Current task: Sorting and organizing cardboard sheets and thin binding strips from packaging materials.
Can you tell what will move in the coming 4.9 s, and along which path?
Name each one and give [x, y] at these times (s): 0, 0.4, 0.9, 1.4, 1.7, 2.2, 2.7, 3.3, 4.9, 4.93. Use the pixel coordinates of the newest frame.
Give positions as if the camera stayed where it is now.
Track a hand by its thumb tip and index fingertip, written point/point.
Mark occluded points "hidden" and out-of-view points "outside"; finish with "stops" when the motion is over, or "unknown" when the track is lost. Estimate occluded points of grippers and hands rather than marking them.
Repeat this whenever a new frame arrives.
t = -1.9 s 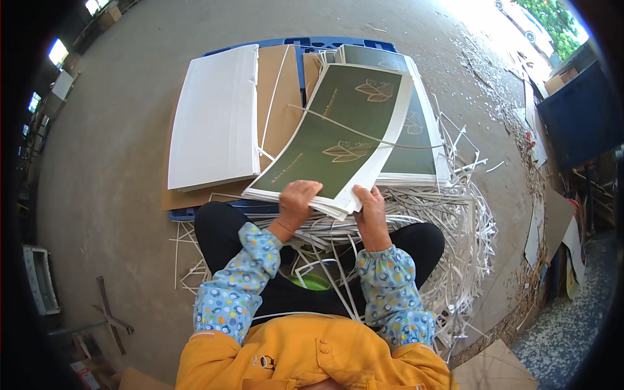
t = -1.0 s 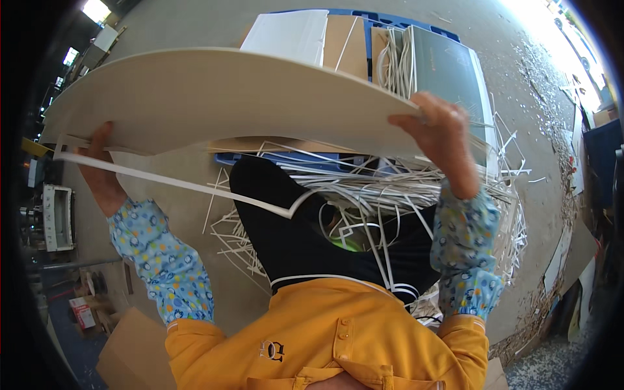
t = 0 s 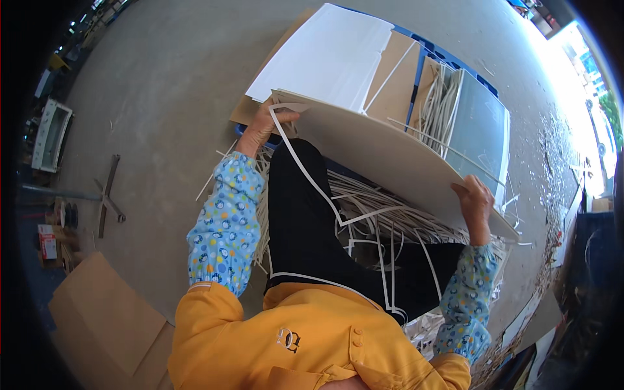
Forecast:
bundle of green-and-white printed cardboard sheets: [380, 156] [383, 160] [392, 172] [366, 164] [353, 171] [351, 171] [350, 166] [347, 167] [389, 184] [390, 185]
bunch of white cardboard trim strips: hidden hidden hidden hidden hidden hidden [325, 132] [323, 126] [325, 193] [326, 195]
left hand: [296, 115]/[295, 97] [302, 126]/[302, 110] [322, 139]/[326, 120] [321, 131]/[318, 107] [318, 132]/[316, 118] [323, 144]/[321, 133] [314, 140]/[317, 128] [306, 127]/[306, 123] [336, 156]/[337, 155] [335, 157]/[336, 156]
right hand: [454, 187]/[465, 187] [457, 186]/[470, 188] [459, 195]/[470, 191] [369, 146]/[379, 144] [314, 125]/[323, 122] [317, 135]/[331, 132] [309, 132]/[318, 145] [313, 131]/[320, 139] [329, 197]/[342, 196] [328, 198]/[342, 199]

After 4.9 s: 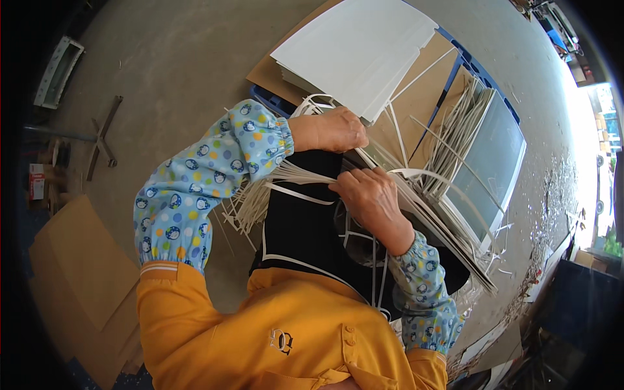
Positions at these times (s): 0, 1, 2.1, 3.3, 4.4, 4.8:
bundle of green-and-white printed cardboard sheets: [400, 185] [412, 195] [427, 199] [421, 189] [479, 77] [513, 64]
bunch of white cardboard trim strips: [331, 179] [361, 253] [447, 245] [389, 253] [345, 252] [386, 265]
left hand: [351, 142]/[352, 141] [409, 186]/[408, 185] [421, 173]/[422, 169] [436, 191]/[436, 190] unknown
right hand: [335, 186]/[351, 190] [373, 272]/[389, 277] [481, 279]/[485, 280] [508, 276]/[502, 252] [411, 339]/[408, 340] [523, 306]/[552, 303]

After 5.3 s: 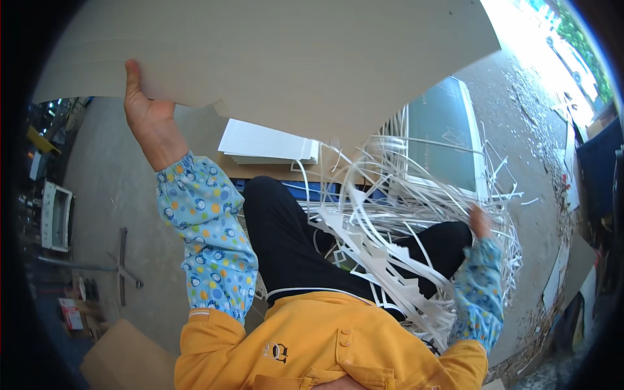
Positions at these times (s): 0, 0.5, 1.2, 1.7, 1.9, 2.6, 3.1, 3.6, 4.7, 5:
bundle of green-and-white printed cardboard sheets: [278, 58] [242, 85] [330, 148] [317, 184] [307, 180] [301, 173] [304, 180] [299, 176] [335, 39] [310, 28]
left hand: [128, 62]/[138, 55] [165, 22]/[159, 28] [313, 133]/[310, 125] [312, 166]/[310, 164] [282, 157]/[280, 157] [231, 147]/[210, 143] [234, 154]/[224, 151] [236, 152]/[232, 152] [350, 157]/[359, 158] [293, 127]/[304, 115]
right hand: [469, 212]/[471, 213] [524, 273]/[535, 257] [443, 160]/[469, 129] [403, 183]/[414, 183] [403, 172]/[415, 173] [422, 189]/[432, 187] [387, 188]/[392, 181] [355, 174]/[364, 168] [364, 18]/[373, 14] outside

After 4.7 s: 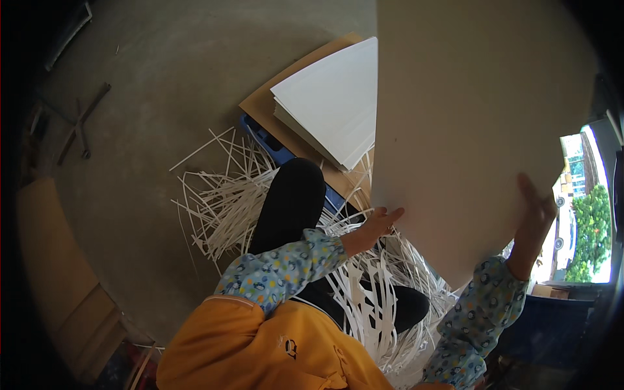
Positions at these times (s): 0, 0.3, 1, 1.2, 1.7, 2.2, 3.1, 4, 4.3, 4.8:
bundle of green-and-white printed cardboard sheets: [473, 127] [469, 102] [342, 97] [340, 97] [346, 99] [351, 95] [351, 103] [370, 109] stops
left hand: [398, 207]/[397, 208] [387, 154]/[396, 148] [305, 120]/[301, 119] [306, 123]/[303, 124] [274, 100]/[263, 90] [283, 101]/[276, 93] [277, 115]/[275, 102] [321, 139]/[321, 131] [350, 186]/[352, 179] [341, 178]/[341, 174]
right hand: [526, 176]/[526, 170] [557, 139]/[557, 132] [356, 150]/[360, 149] [355, 156]/[359, 155] [351, 162]/[356, 160] [355, 166]/[363, 162] [339, 173]/[364, 162] [344, 247]/[348, 247] [402, 245]/[401, 244] [402, 248]/[399, 247]

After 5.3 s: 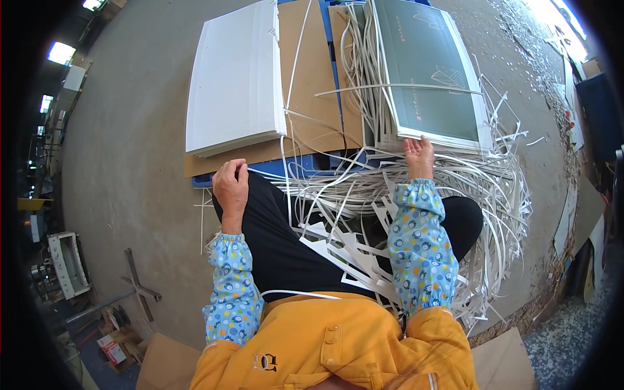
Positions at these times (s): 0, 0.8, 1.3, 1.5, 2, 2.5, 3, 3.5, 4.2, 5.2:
bundle of green-and-white printed cardboard sheets: [427, 73] [428, 69] [395, 92] [391, 93] [391, 92] [394, 89] [361, 82] [249, 114] [310, 160] [332, 146]
left hand: [244, 164]/[242, 162] [244, 167]/[242, 166] [322, 136]/[328, 138] [323, 149]/[326, 146] [331, 149]/[333, 148] [365, 176]/[359, 137] [304, 126]/[303, 119] [114, 194]/[105, 184] [209, 172]/[206, 162] [226, 155]/[222, 136]
right hand: [423, 133]/[418, 135] [432, 121]/[427, 124] [352, 153]/[344, 159] [353, 163]/[349, 171] [441, 156]/[440, 165] [443, 143]/[443, 141] [458, 154]/[452, 153] [409, 114]/[415, 98] [392, 148]/[406, 144] [396, 148]/[408, 143]

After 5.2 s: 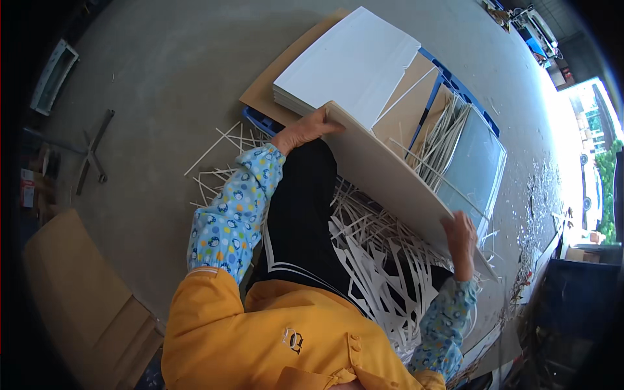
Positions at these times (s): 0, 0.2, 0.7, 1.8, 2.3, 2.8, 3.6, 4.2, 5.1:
bundle of green-and-white printed cardboard sheets: [395, 185] [392, 178] [411, 210] [380, 179] [384, 190] [378, 187] [392, 205] [408, 219] [448, 216]
bunch of white cardboard trim strips: hidden hidden hidden [361, 111] [365, 122] [352, 163] [404, 148] [468, 210] [488, 315]
left hand: [343, 127]/[346, 111] [339, 131]/[344, 120] [330, 135]/[328, 131] [329, 136]/[325, 116] [365, 170]/[361, 166] [364, 169]/[360, 163] [404, 213]/[405, 213] [407, 218]/[406, 217] [436, 190]/[434, 184]
right hand: [447, 220]/[456, 223] [383, 160]/[389, 161] [328, 130]/[340, 131] [383, 143]/[382, 156] [386, 153]/[384, 164] [399, 203]/[410, 188] [433, 213]/[441, 209] [511, 243]/[512, 246] [484, 329]/[481, 330]

